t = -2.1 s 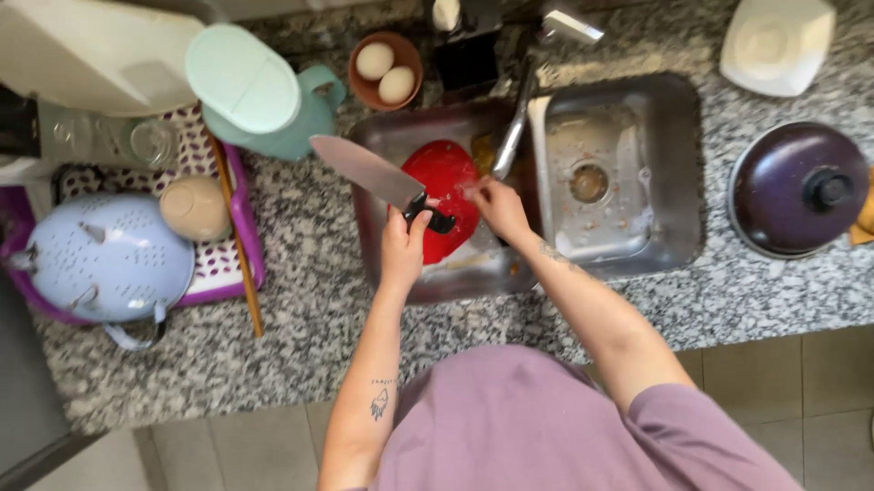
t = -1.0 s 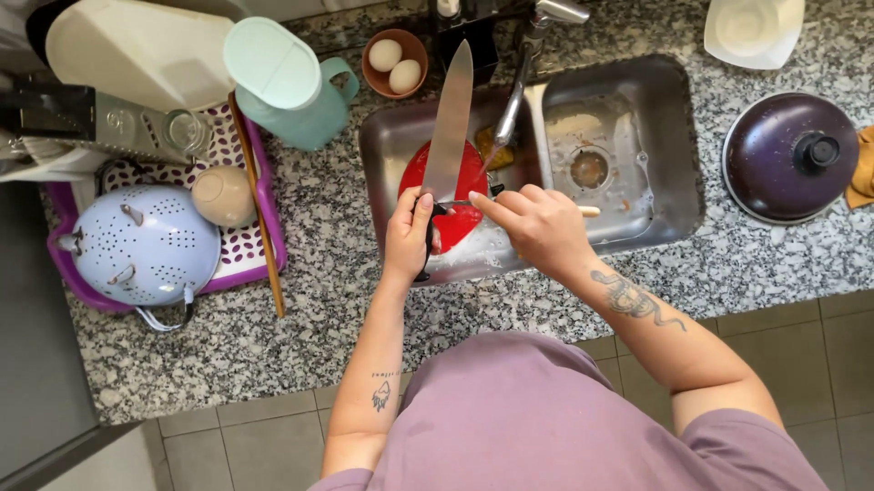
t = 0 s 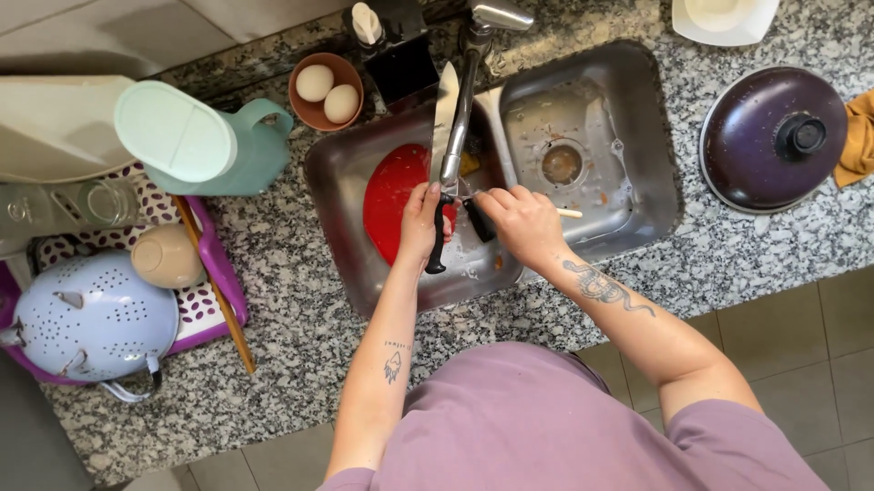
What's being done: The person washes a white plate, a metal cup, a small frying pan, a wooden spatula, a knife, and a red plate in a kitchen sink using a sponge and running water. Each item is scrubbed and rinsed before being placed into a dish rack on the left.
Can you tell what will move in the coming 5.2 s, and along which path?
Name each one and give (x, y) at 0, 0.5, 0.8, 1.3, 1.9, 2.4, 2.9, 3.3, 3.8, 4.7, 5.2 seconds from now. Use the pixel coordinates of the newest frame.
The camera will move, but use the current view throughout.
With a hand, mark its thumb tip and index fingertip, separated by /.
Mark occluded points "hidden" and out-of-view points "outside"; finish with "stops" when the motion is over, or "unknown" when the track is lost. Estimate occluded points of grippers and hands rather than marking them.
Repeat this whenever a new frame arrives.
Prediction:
large black-handled chef's knife: (441, 164) (438, 177) (438, 177) (437, 190) (444, 187) (395, 222) (204, 332) (202, 276) (201, 259) stops
small cream-handled knife: (513, 206) (509, 217) (511, 220) (540, 213) (463, 218) (406, 222) (406, 222) (406, 222) (407, 206) (421, 172) (421, 202)
yellow sponge: (467, 162) (467, 162) (467, 162) (467, 162) (467, 162) (467, 162) (467, 162) (467, 162) (467, 162) (442, 171) (424, 153)
left hand: (436, 184)/(444, 186) (433, 195)/(439, 197) (432, 193)/(439, 195) (440, 201)/(438, 193) (425, 229)/(404, 197) (362, 253)/(363, 227) (206, 401)/(186, 390) (209, 314)/(189, 308) (411, 231)/(402, 225) (416, 198)/(430, 202) (414, 224)/(425, 233)
right hand: (499, 208)/(481, 199) (494, 221)/(477, 211) (494, 225)/(477, 214) (524, 210)/(510, 200) (423, 210)/(436, 205) (487, 156)/(482, 158) (439, 215)/(438, 214) (464, 211)/(465, 208) (438, 224)/(439, 206) (440, 177)/(441, 159) (429, 136)/(430, 154)

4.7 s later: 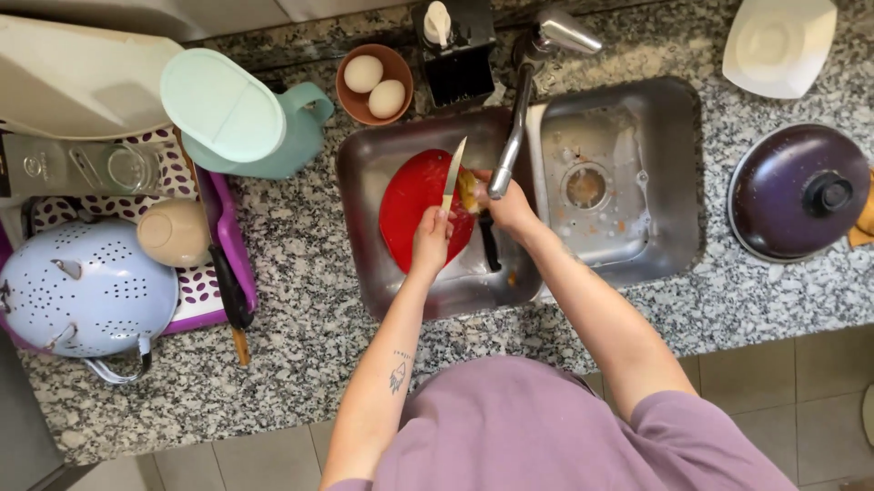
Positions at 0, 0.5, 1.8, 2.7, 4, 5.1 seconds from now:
small cream-handled knife: (449, 188) (451, 220) (426, 217) hidden outside hidden
black-handled vegetable peeler: (489, 240) (489, 240) (457, 186) (476, 200) outside hidden
yellow sponge: (472, 190) (459, 169) (450, 211) hidden (485, 176) (485, 176)
left hand: (441, 212)/(453, 218) (441, 241)/(449, 251) (449, 235)/(442, 236) (481, 216)/(470, 191) outside unknown
right hand: (469, 195)/(471, 177) (467, 155)/(464, 172) (457, 193)/(443, 195) (469, 211)/(472, 197) (464, 288)/(467, 274) (467, 278)/(474, 270)

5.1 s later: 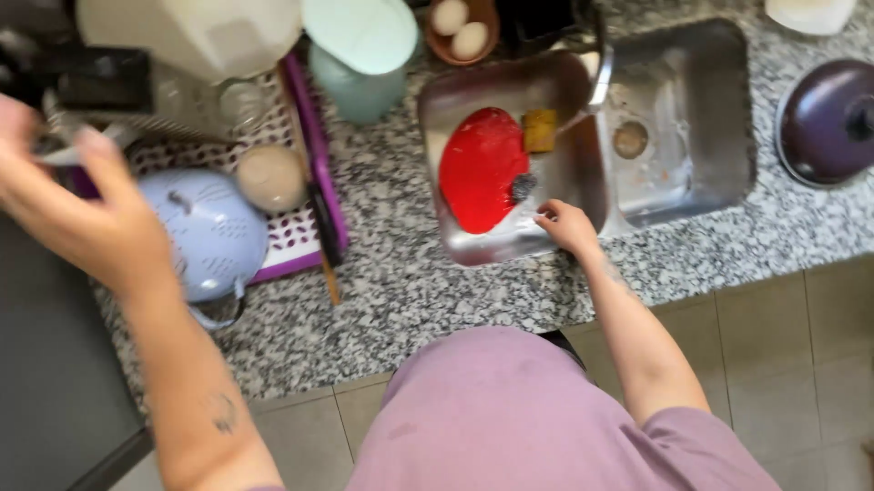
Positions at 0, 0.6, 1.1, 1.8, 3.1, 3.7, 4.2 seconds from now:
steel wool scourer: (523, 187) (524, 193) (536, 123) (575, 118) (597, 99) (563, 124) (586, 114)
red oval plastic plate: (483, 169) (484, 175) (538, 170) (537, 165) (572, 176) (566, 166) (575, 166)
right hand: (538, 220)/(541, 214) (531, 199)/(528, 182) (535, 135)/(536, 128) (561, 129)/(562, 121) (594, 110)/(596, 92) (562, 136)/(566, 117) (576, 116)/(577, 105)

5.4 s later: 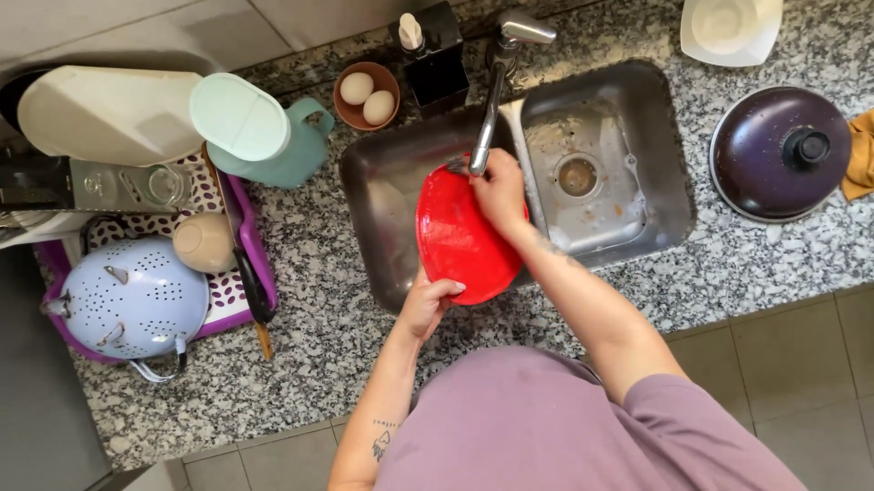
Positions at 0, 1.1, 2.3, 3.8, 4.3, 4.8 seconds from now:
steel wool scourer: (460, 166) (457, 180) (413, 214) (406, 249) (422, 204) (429, 212)
left hand: (464, 288)/(450, 250) (464, 278)/(453, 231) (454, 294)/(439, 241) (445, 282)/(441, 246) (444, 284)/(435, 240) (452, 278)/(449, 238)
right hand: (460, 176)/(463, 175) (462, 191)/(465, 192) (425, 208)/(420, 206) (421, 238)/(414, 240) (432, 213)/(426, 213) (432, 214)/(430, 211)

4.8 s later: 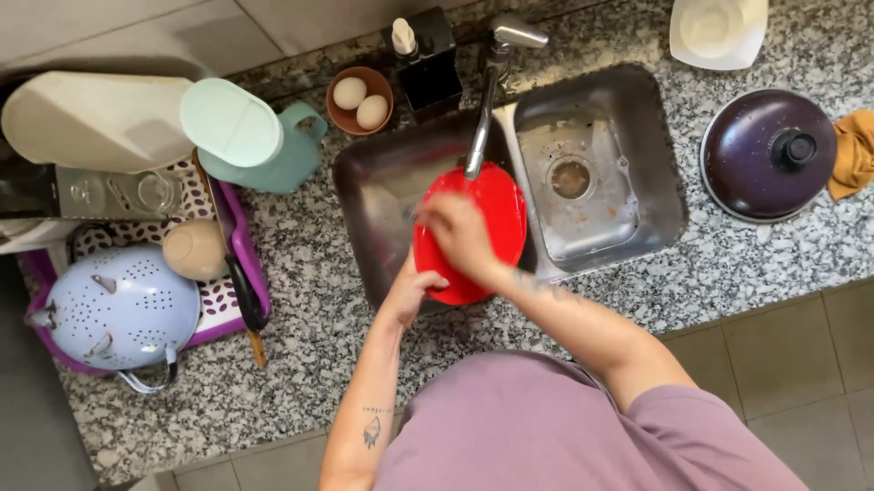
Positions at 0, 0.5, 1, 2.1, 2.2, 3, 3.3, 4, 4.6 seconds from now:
steel wool scourer: (422, 213) (425, 204) (490, 155) (524, 240) (528, 235) (585, 227) hidden hidden hidden
red oval plastic plate: (470, 233) (465, 224) (468, 240) (450, 241) (452, 237) (511, 192) (450, 233) (384, 218) (408, 143)
left hand: (446, 279)/(442, 240) (437, 276)/(433, 240) (436, 280)/(433, 234) (468, 187)/(471, 181) (456, 176)/(463, 173) (480, 230)/(468, 210) (465, 242)/(448, 222) (346, 258)/(344, 228) (348, 172)/(355, 144)
right hand: (425, 216)/(423, 212) (429, 214)/(424, 215) (486, 158)/(487, 155) (502, 213)/(494, 204) (505, 209)/(497, 200) (584, 194)/(582, 187) (476, 265)/(474, 245) (477, 72)/(459, 53) (445, 37)/(398, 22)

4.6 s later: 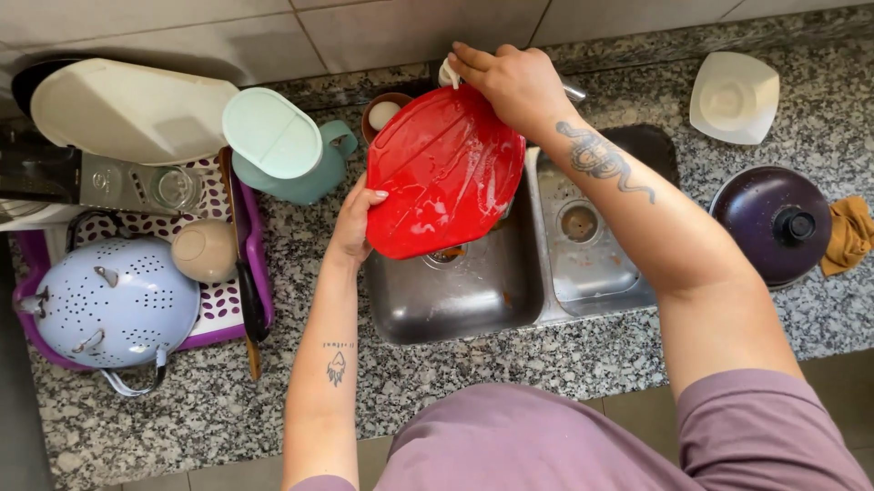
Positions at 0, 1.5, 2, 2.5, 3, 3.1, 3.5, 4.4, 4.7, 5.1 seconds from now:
steel wool scourer: hidden (385, 296) (426, 214) (384, 318) (425, 215) (417, 243) (406, 282) (424, 221) (394, 280) (412, 225)
red oval plastic plate: (444, 172) (435, 289) (430, 287) (412, 276) (424, 285) (422, 295) (405, 285) (419, 294) (420, 287) (410, 286)
left hand: (382, 192)/(390, 165) (426, 348)/(399, 295) (410, 338)/(390, 292) (395, 332)/(370, 286) (399, 344)/(380, 295) (404, 346)/(384, 294) (398, 340)/(375, 298) (403, 349)/(384, 299) (401, 344)/(380, 298) (390, 347)/(364, 298)
right hand: (494, 78)/(451, 57) (410, 293)/(387, 289) (435, 239)/(412, 237) (415, 304)/(389, 306) (435, 244)/(416, 237) (434, 256)/(414, 247) (435, 284)/(415, 270) (438, 239)/(426, 223) (412, 287)/(394, 274) (429, 245)/(400, 241)

